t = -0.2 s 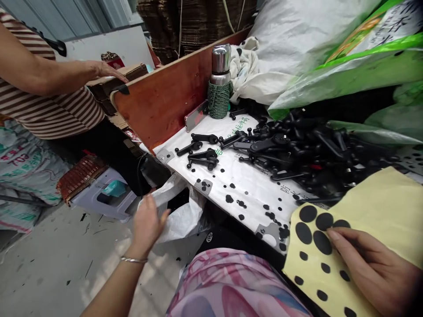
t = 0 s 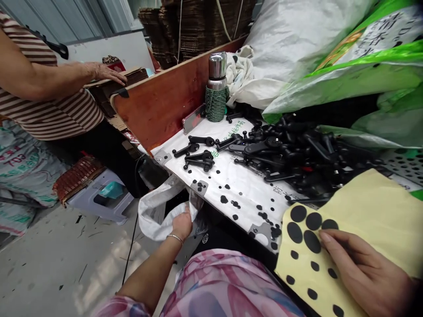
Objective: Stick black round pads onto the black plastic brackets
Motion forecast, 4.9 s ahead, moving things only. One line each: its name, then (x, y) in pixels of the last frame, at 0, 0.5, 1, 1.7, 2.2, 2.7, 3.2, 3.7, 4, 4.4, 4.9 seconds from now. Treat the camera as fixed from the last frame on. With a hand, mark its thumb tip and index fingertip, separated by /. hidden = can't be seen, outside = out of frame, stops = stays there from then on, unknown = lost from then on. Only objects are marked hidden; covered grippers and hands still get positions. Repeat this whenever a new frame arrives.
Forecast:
black plastic bracket: (202, 140) (202, 140) (202, 140) (202, 140) (202, 140) (202, 140) (210, 141) (285, 207) (301, 226) (302, 230) (300, 236)
bunch of black plastic brackets: (197, 157) (197, 157) (201, 158) (194, 192) (187, 203) hidden hidden hidden hidden hidden hidden
small white woven bag: (165, 211) (179, 214) (197, 211) stops
left hand: (201, 221)/(193, 209) (206, 235)/(205, 224) (201, 165)/(197, 148) (186, 200)/(187, 189) (183, 214)/(182, 207) (194, 171)/(190, 173) (212, 147)/(212, 139) (286, 215)/(288, 192) (304, 237)/(300, 211) (308, 239)/(302, 218) (304, 235)/(304, 225)

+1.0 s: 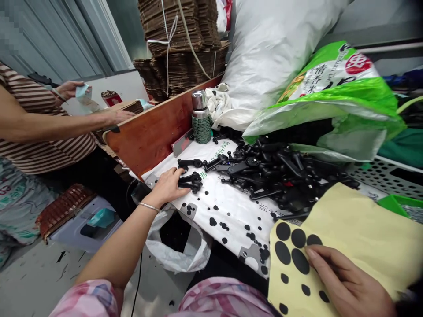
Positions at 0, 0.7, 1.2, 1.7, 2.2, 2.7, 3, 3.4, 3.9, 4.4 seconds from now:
black plastic bracket: (190, 163) (190, 163) (190, 163) (190, 163) (196, 165) (264, 228) (279, 247) (281, 251) (281, 258) (279, 262)
bunch of black plastic brackets: (190, 181) (180, 218) (179, 229) hidden hidden hidden hidden hidden hidden hidden
left hand: (189, 188)/(185, 171) (173, 228)/(175, 214) (174, 241)/(174, 233) (182, 195)/(179, 196) (198, 170)/(198, 163) (263, 237)/(265, 213) (281, 259)/(280, 230) (286, 261)/(283, 238) (284, 257)/(286, 245) (281, 253)/(285, 249)

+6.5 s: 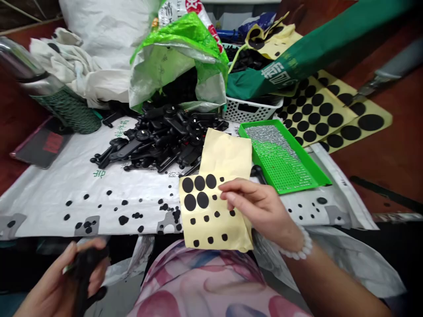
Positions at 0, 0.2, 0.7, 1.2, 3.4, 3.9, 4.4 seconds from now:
round black plastic cap: (253, 191) (253, 191) (252, 192) (254, 185) hidden hidden (171, 186)
gray electric screwdriver: (399, 63) (399, 63) (399, 63) (399, 63) hidden hidden (259, 84)
right hand: (227, 196)/(219, 192) (271, 186)/(264, 180) (258, 197)/(249, 188) (259, 194)/(256, 178) unknown

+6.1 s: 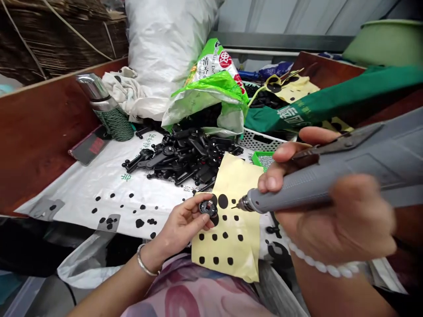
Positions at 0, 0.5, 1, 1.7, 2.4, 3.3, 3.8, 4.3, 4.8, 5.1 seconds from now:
round black plastic cap: (208, 209) (210, 214) (210, 216) (210, 217) (215, 218) (215, 217) (212, 218) (211, 217) (217, 222) (221, 218)
gray electric screwdriver: (344, 169) (333, 175) (340, 174) (310, 190) (289, 195) (282, 196) (285, 198) (289, 195) (292, 196) (319, 199)
left hand: (211, 215)/(212, 196) (211, 219)/(213, 202) (212, 220)/(213, 206) (209, 223)/(211, 208) (214, 229)/(215, 211) (218, 226)/(215, 203) (217, 221)/(216, 212) (218, 221)/(216, 213) (221, 226)/(220, 213) (222, 222)/(224, 210)
right hand: (364, 160)/(314, 133) (385, 170)/(304, 139) (394, 142)/(312, 141) (327, 168)/(282, 157) (290, 189)/(275, 167) (278, 201)/(269, 173) (315, 177)/(282, 167) (288, 187)/(277, 167) (291, 197)/(277, 171) (316, 204)/(300, 173)

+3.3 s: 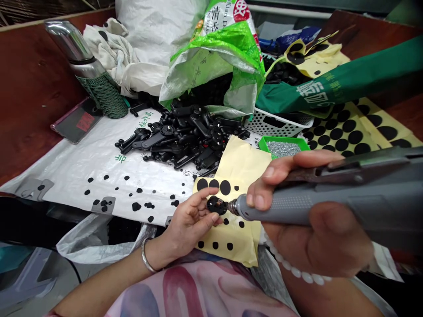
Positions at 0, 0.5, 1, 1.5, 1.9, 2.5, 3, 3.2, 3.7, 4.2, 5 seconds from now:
round black plastic cap: (217, 205) (213, 206) (212, 204) (217, 209) (222, 205) (227, 201) (234, 205) (231, 205) (232, 208) stops
gray electric screwdriver: (337, 195) (334, 196) (340, 193) (343, 194) (378, 199) (402, 190) (405, 190) (389, 188) (382, 190) (376, 190) (361, 195)
left hand: (219, 215)/(217, 190) (218, 209)/(218, 199) (219, 209)/(217, 200) (222, 213)/(221, 200) (223, 210)/(226, 197) (229, 209)/(229, 194) (238, 210)/(235, 195) (234, 207)/(231, 197) (237, 206)/(231, 201) (238, 209)/(234, 203) (237, 209)/(235, 199)

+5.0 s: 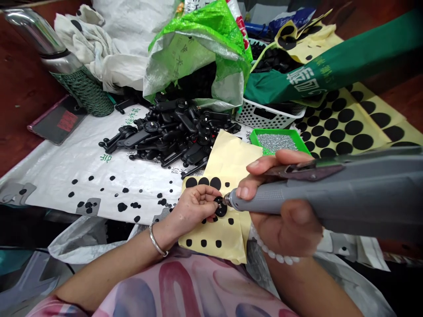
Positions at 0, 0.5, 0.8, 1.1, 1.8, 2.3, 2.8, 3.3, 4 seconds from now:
round black plastic cap: (220, 207) (219, 207) (219, 207) (221, 199) (213, 187) (222, 203) (257, 184) (266, 176) (241, 199)
gray electric screwdriver: (330, 192) (314, 202) (309, 205) (346, 176) (399, 180) (385, 168) outside hidden hidden
left hand: (223, 206)/(221, 196) (219, 206)/(219, 195) (219, 206)/(218, 196) (223, 199)/(221, 189) (224, 191)/(220, 184) (225, 211)/(234, 201) (261, 192)/(272, 184) (267, 182)/(272, 175) (245, 206)/(249, 198)
right hand: (289, 203)/(286, 157) (288, 215)/(278, 169) (329, 223)/(302, 166) (312, 175)/(317, 141) (391, 183)/(363, 130) (358, 176)/(336, 126) unknown

